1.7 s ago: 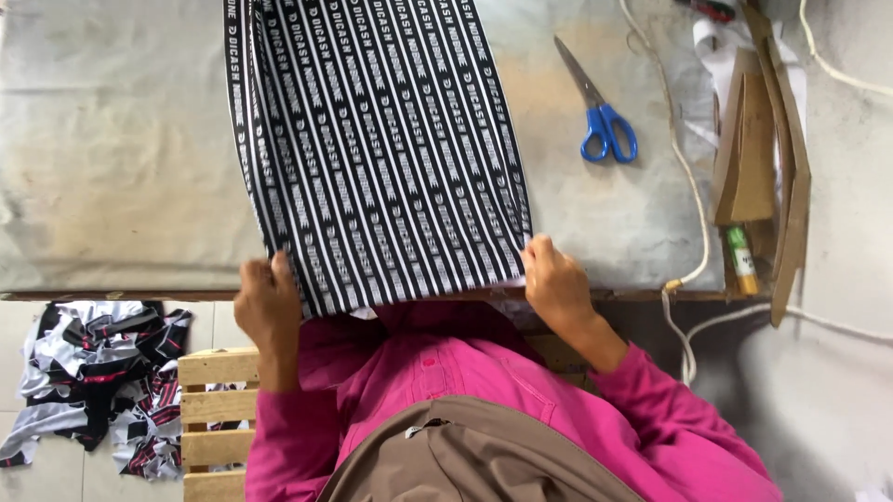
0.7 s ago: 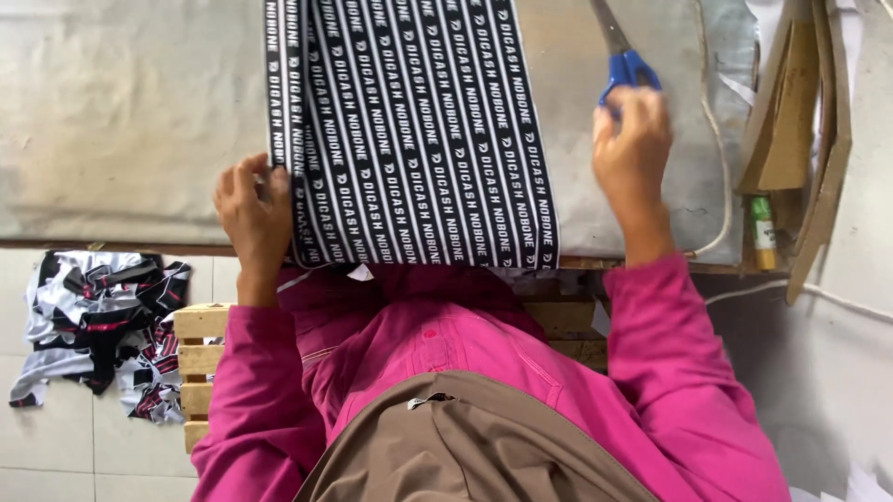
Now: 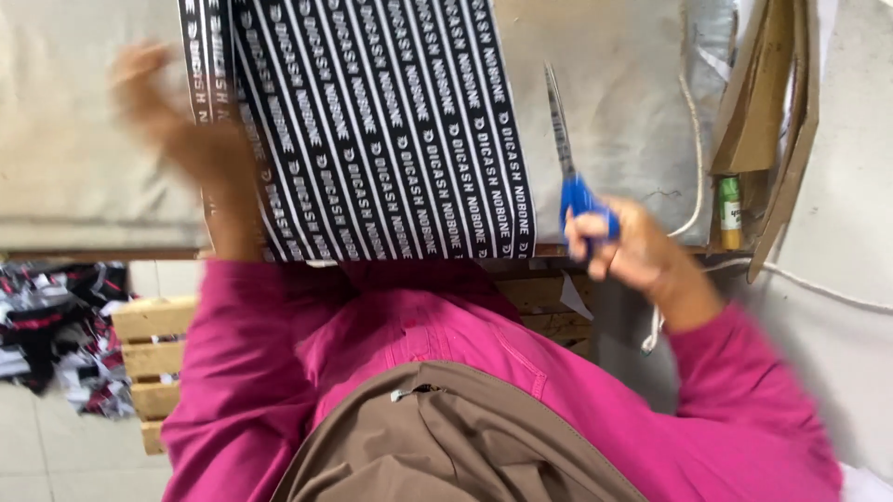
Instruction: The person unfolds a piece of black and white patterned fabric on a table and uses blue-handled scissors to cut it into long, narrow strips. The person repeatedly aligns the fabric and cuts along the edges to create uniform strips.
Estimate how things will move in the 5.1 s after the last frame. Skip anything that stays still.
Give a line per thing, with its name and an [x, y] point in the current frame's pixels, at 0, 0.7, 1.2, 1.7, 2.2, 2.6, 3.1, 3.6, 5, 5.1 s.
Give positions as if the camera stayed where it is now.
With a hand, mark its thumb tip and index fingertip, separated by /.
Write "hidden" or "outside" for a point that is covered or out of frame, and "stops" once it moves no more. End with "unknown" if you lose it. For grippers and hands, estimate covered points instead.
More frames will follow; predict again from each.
black and white lettered fabric: [363, 132] [354, 147] [352, 152] [349, 159] [349, 163] [349, 163] [349, 165] [349, 165] [347, 132] [349, 130]
blue-handled scissors: [571, 174] [531, 254] [522, 244] [512, 241] [504, 227] [498, 213] [492, 193] [487, 175] [479, 120] [480, 124]
left hand: [203, 89]/[185, 55] [466, 143]/[459, 94] [465, 143]/[457, 94] [463, 148]/[454, 97] [463, 151]/[451, 101] [463, 153]/[448, 103] [463, 154]/[446, 104] [464, 155]/[447, 104] [452, 75]/[429, 21] [453, 80]/[430, 26]
right hand: [583, 226]/[570, 219] [540, 285]/[525, 300] [526, 270]/[515, 287] [515, 266]/[513, 282] [506, 249]/[508, 266] [503, 234]/[504, 250] [499, 210]/[499, 231] [492, 191]/[493, 214] [478, 142]/[482, 171] [482, 148]/[486, 173]

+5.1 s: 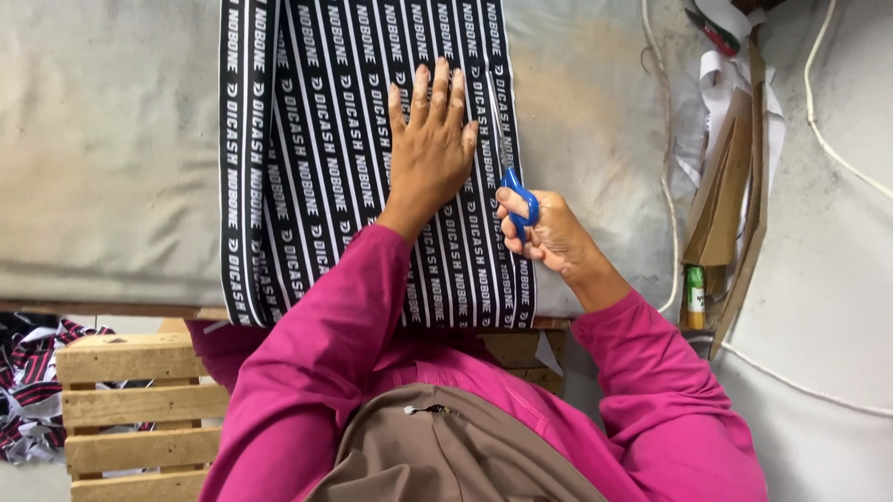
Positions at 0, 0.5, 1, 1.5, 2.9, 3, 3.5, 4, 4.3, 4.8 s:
black and white lettered fabric: [368, 156] [375, 160] [376, 155] [377, 157] [361, 148] [363, 146] [365, 144] [366, 144] [370, 137] [410, 135]
blue-handled scissors: [508, 169] [507, 147] [508, 121] [508, 87] [496, 32] [495, 20] [492, 9] [498, 1] [509, 63] [626, 47]
left hand: [476, 123]/[458, 71] [481, 133]/[466, 82] [484, 133]/[467, 80] [484, 133]/[468, 81] [462, 39]/outside [462, 38]/outside [461, 39]/outside [462, 41]/outside [466, 41]/outside [394, 88]/[366, 40]
right hand: [499, 189]/[499, 212] [499, 169]/[499, 193] [499, 137]/[497, 165] [499, 101]/[494, 137] [482, 33]/[484, 73] [483, 15]/[482, 63] outside/[477, 45] outside/[484, 38] [505, 81]/[497, 116] [587, 111]/[622, 80]

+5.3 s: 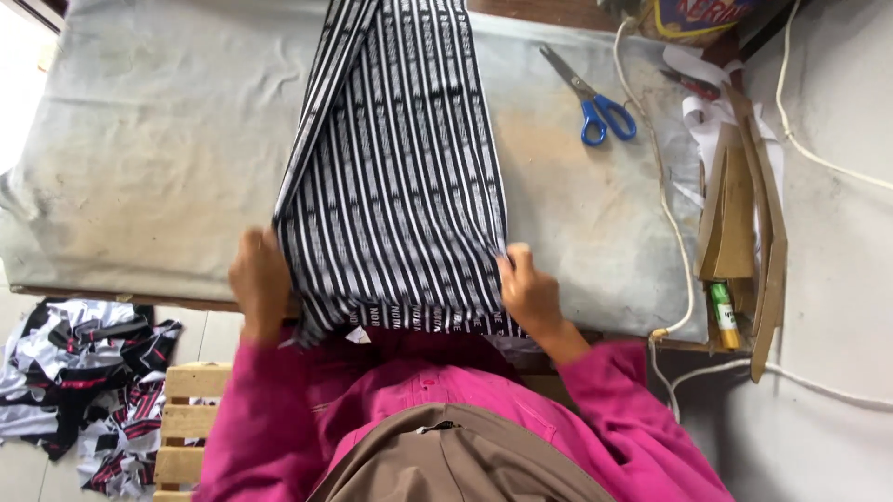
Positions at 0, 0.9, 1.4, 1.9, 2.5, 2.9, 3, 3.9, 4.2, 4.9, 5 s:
black and white lettered fabric: [398, 181] [432, 191] [440, 155] [438, 139] [435, 138] [401, 137] [395, 139] [404, 174] [406, 172] [408, 180] [412, 183]
left hand: [272, 237]/[267, 250] [380, 136]/[378, 137] outside/[390, 15] outside/[383, 7] outside outside [201, 0]/[199, 12] [321, 219]/[290, 198] [316, 218]/[288, 193] [305, 222]/[286, 199] [304, 222]/[287, 198]
right hand: [501, 262]/[508, 257] [487, 122]/[490, 127] [490, 127]/[485, 133] [494, 118]/[488, 123] [493, 119]/[488, 124] [491, 116]/[486, 121] [492, 115]/[486, 119] [494, 98]/[490, 111] [493, 94]/[488, 107] stops

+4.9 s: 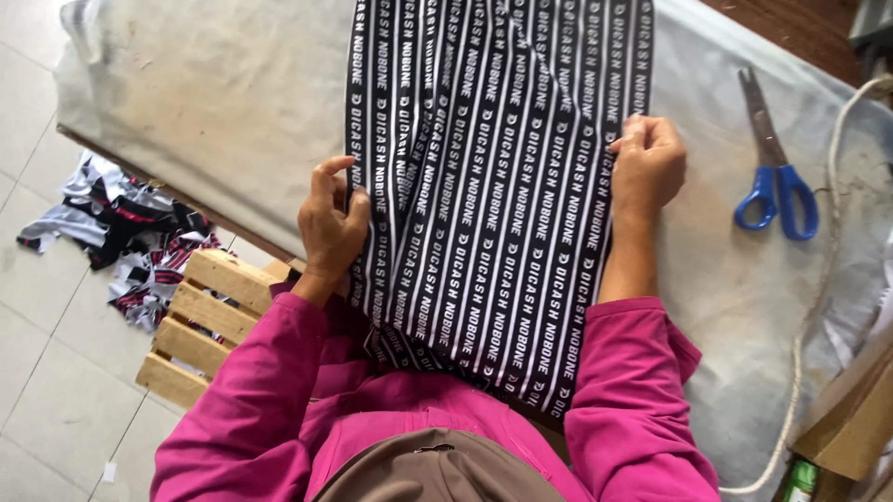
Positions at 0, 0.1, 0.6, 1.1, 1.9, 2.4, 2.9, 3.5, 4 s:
black and white lettered fabric: [488, 195] [491, 200] [487, 188] [487, 189] [467, 225] [443, 229] [437, 239] [443, 218] [445, 230]
left hand: [361, 194]/[350, 163] [361, 193]/[352, 163] [360, 194]/[354, 166] [365, 195]/[358, 167] [332, 185]/[333, 173] [323, 190]/[325, 187] [317, 193]/[323, 190] [318, 182]/[328, 177] [319, 173]/[329, 172]
right hand: [637, 121]/[625, 135] [638, 123]/[625, 138] [636, 126]/[624, 140] [640, 126]/[633, 134] [583, 352]/[609, 357] [623, 371]/[641, 375] [618, 379]/[632, 377] [612, 363]/[626, 362] [615, 359]/[628, 364]

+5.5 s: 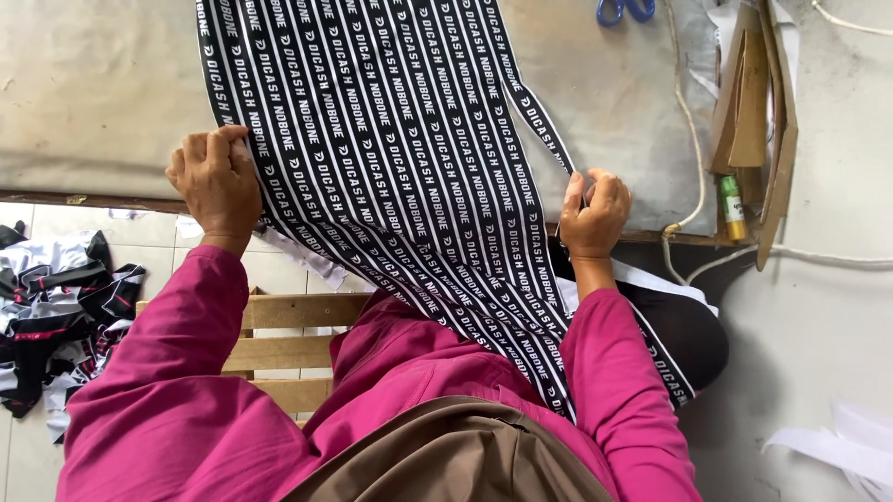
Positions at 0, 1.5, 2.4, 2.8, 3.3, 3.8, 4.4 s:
black and white lettered fabric: [391, 160] [393, 165] [401, 198] [405, 211] [412, 214] [422, 226] [424, 226]
left hand: [237, 143]/[241, 137] [229, 139]/[233, 136] [225, 136]/[234, 131] [224, 135]/[233, 129] [221, 125]/[228, 121] [214, 124]/[214, 115] [222, 126]/[222, 109]
right hand: [577, 174]/[589, 175] [573, 171]/[586, 173] [554, 175]/[586, 167] [566, 185]/[584, 166] [555, 210]/[579, 156] [549, 202]/[574, 151] [556, 202]/[579, 151]

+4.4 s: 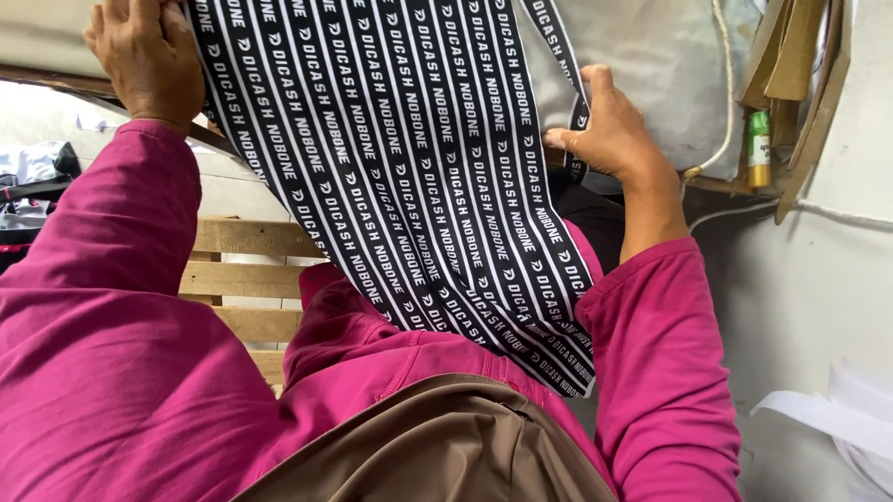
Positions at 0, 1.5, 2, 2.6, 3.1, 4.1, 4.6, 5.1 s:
black and white lettered fabric: [398, 153] [331, 96] [319, 89] [314, 57] [332, 32] [336, 4] [354, 25] [368, 41]
left hand: [163, 10]/outside [140, 36]/[130, 11] [141, 39]/[135, 15] [142, 44]/[148, 28] [159, 46]/[168, 30] [229, 13]/outside unknown
right hand: [548, 137]/[581, 79] [561, 139]/[564, 144] [558, 139]/[557, 146] [566, 136]/[561, 147] [564, 144]/[564, 152] [494, 244]/[496, 222] [487, 292]/[490, 292] [525, 141]/[535, 147]

